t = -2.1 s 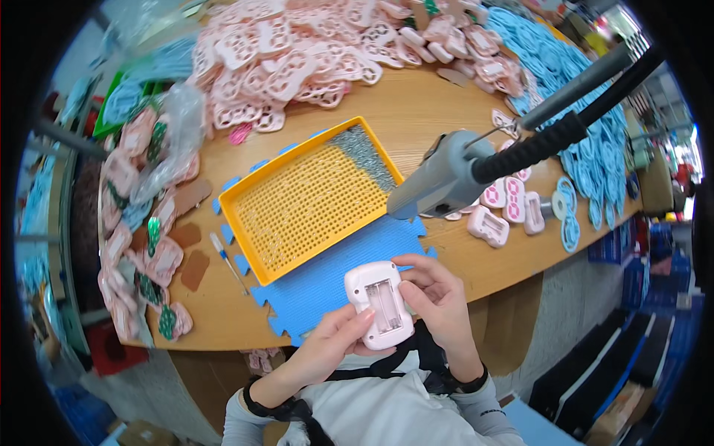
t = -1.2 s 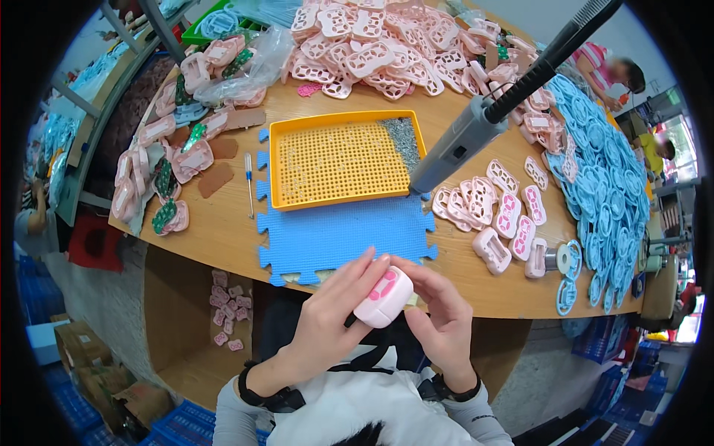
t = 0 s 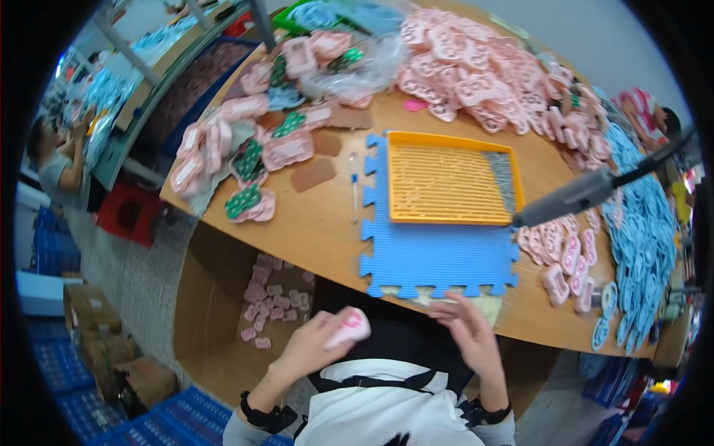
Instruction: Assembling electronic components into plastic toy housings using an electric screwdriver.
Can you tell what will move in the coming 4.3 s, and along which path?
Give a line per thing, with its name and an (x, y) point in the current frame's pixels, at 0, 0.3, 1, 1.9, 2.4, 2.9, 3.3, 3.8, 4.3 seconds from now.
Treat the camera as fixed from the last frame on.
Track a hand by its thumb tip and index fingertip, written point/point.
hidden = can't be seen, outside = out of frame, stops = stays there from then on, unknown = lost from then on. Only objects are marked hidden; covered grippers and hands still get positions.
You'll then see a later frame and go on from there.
assembled pink toy controller: (349, 328) (299, 297) hidden hidden hidden hidden hidden hidden hidden
pink plastic housing half: hidden hidden hidden hidden hidden (615, 146) (614, 243) (481, 269) (443, 250)
green circuit board with brown back: hidden hidden hidden hidden hidden hidden hidden (412, 287) (423, 310)
left hand: (348, 345)/(348, 311) (305, 300)/(300, 297) (300, 310)/(297, 308) (317, 284)/(316, 276) (321, 314)/(318, 301) (356, 318)/(365, 300) (411, 309)/(426, 290) (411, 280)/(422, 261) (405, 324)/(418, 282)
right hand: (451, 322)/(446, 293) (510, 304)/(505, 295) (478, 333)/(484, 323) (564, 210)/(567, 202) (575, 152)/(582, 142) (627, 151)/(622, 155) (642, 244)/(629, 232) (510, 261)/(502, 246) (464, 246)/(464, 229)

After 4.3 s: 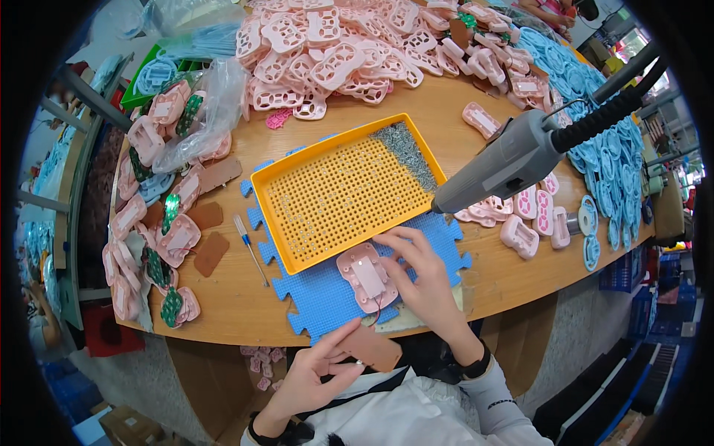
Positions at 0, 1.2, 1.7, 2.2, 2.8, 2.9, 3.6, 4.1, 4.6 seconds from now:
pink plastic housing half: (367, 278) (344, 293) (340, 288) (340, 289) (354, 287) (354, 288) (354, 288) (359, 285) (352, 283)
green circuit board with brown back: (371, 348) (341, 305) (336, 298) (338, 299) (359, 293) (354, 294) (359, 293) (357, 289) (353, 289)
left hand: (359, 369)/(355, 320) (329, 323)/(318, 321) (320, 313)/(309, 301) (320, 310)/(310, 298) (346, 307)/(340, 294) (335, 306)/(334, 296) (343, 305)/(337, 293) (339, 296)/(329, 286) (329, 301)/(327, 289)
right hand: (389, 262)/(382, 243) (391, 305)/(380, 294) (366, 307)/(362, 293) (367, 312)/(362, 302) (380, 311)/(381, 298) (380, 312)/(380, 299) (384, 317)/(375, 302) (391, 310)/(379, 297) (391, 308)/(377, 292)

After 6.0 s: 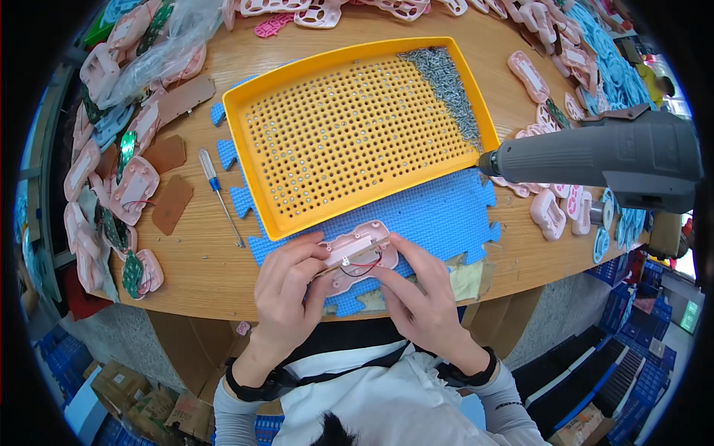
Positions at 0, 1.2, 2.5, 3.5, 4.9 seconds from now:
pink plastic housing half: (357, 256) (351, 254) (359, 255) (380, 251) (383, 253)
green circuit board with brown back: (353, 256) (351, 253) (360, 254) (380, 250) (383, 252)
gray electric screwdriver: (602, 156) (602, 156) (602, 156) (622, 204) (478, 106)
left hand: (323, 267)/(321, 263) (347, 281)/(338, 244) (350, 287)/(368, 258) (366, 287)/(386, 254) (372, 289)/(390, 255)
right hand: (392, 289)/(376, 266) (384, 290)/(370, 267) (404, 271)/(391, 254) unknown

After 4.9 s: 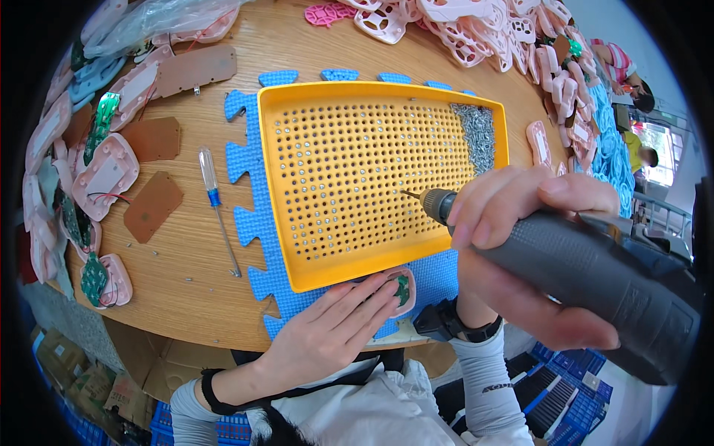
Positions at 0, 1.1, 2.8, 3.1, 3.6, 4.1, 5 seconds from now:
gray electric screwdriver: (569, 268) (527, 380) (558, 357) (536, 369) (521, 371) (520, 375) (521, 378)
right hand: (596, 381)/(572, 166) (515, 392)/(536, 362) (578, 422)/(578, 307) (527, 406)/(553, 340) (533, 435)/(526, 355) (499, 386)/(517, 363) (537, 432)/(524, 359)

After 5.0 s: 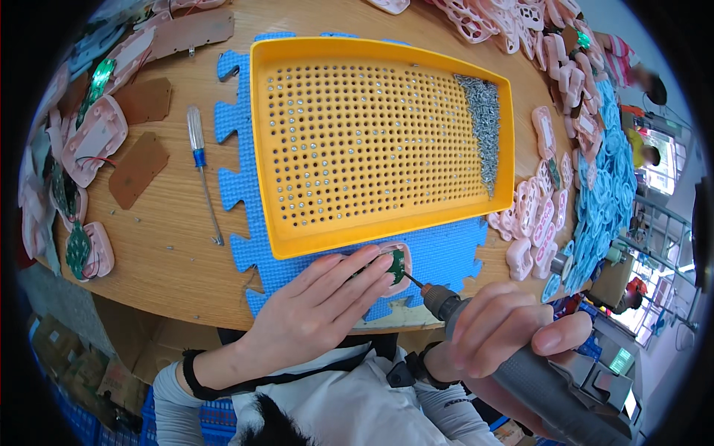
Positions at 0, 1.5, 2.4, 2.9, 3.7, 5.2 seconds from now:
gray electric screwdriver: (532, 368) (598, 280) (584, 247) (492, 415) (461, 422) (579, 282)
left hand: (353, 303)/(379, 273) (355, 303)/(386, 278) (360, 311)/(377, 273) (345, 302)/(354, 264) (345, 301)/(357, 266) (337, 303)/(362, 275)
right hand: (546, 431)/(536, 345) (635, 394)/(654, 224) (611, 394)/(600, 141) outside/(496, 433) (425, 442)/(434, 416) (592, 341)/(584, 232)

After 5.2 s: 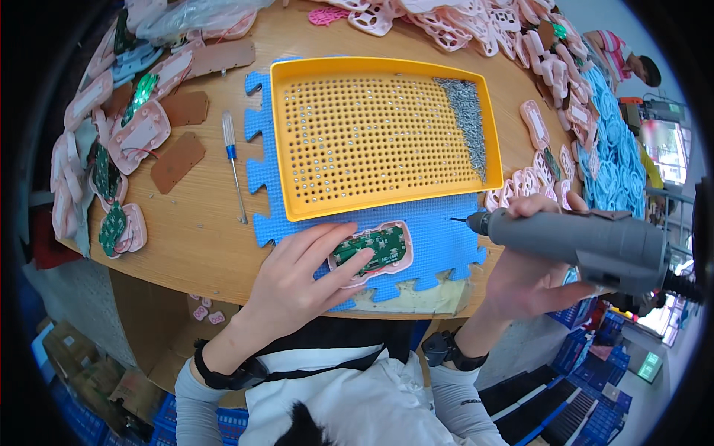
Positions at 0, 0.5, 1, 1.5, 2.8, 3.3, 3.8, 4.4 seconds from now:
gray electric screwdriver: (575, 242) (575, 225) (586, 200) (586, 200) (604, 247) (551, 101) (532, 86) (515, 69)
left hand: (347, 287)/(368, 254) (344, 282)/(363, 247) (369, 362)/(383, 343) outside (375, 297)/(401, 271) stops
right hand: (600, 297)/(570, 192) (576, 278)/(555, 192) (565, 270)/(555, 206) (564, 270)/(559, 212) (640, 311)/(610, 179) (620, 188)/(502, 23) (613, 168)/(486, 15) (581, 135)/(480, 16)

